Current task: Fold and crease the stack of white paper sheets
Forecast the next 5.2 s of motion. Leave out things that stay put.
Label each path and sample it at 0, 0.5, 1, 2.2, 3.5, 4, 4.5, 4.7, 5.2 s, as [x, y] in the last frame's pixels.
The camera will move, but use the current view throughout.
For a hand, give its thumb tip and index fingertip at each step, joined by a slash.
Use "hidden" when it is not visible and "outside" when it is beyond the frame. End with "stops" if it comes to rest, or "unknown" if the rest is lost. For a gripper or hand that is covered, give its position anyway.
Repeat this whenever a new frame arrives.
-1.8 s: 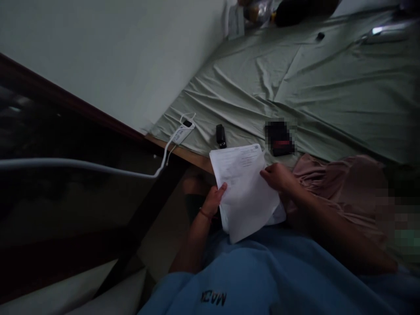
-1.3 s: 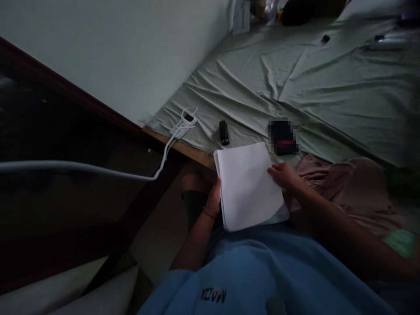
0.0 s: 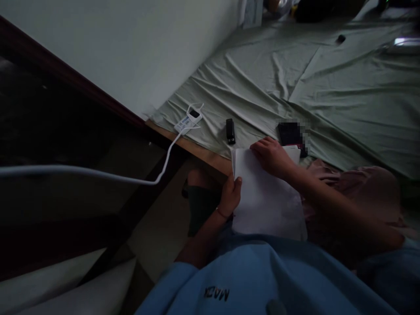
right hand: [253, 150]/[250, 152] [253, 150]/[251, 153] [252, 148]/[253, 152] [248, 151]/[242, 149] [246, 150]/[244, 153] [248, 152]/[245, 152] [248, 152]/[248, 154] [247, 154]/[245, 154] [243, 151]/[242, 152]

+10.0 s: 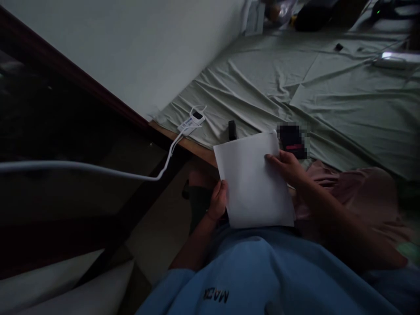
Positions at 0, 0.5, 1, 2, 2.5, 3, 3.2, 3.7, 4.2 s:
stack of white paper sheets: [254, 182] [255, 184] [253, 186] [255, 181] [257, 176] [259, 172] stops
left hand: [224, 181]/[230, 179] [229, 182]/[234, 179] [226, 182]/[232, 184] [228, 170]/[229, 174] [226, 150]/[227, 157] [229, 147]/[230, 152] [229, 147]/[230, 152] [229, 146]/[228, 149] unknown
right hand: [266, 156]/[266, 161] [258, 144]/[252, 138] [261, 144]/[258, 147] [266, 150]/[267, 156] unknown

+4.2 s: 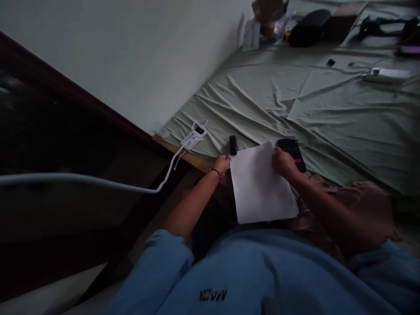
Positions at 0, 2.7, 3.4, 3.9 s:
stack of white paper sheets: [261, 184] [255, 184] [250, 173] [252, 172]
right hand: [273, 156]/[271, 153] [273, 175]/[277, 180] [274, 176]/[277, 181] [276, 177]/[276, 176]

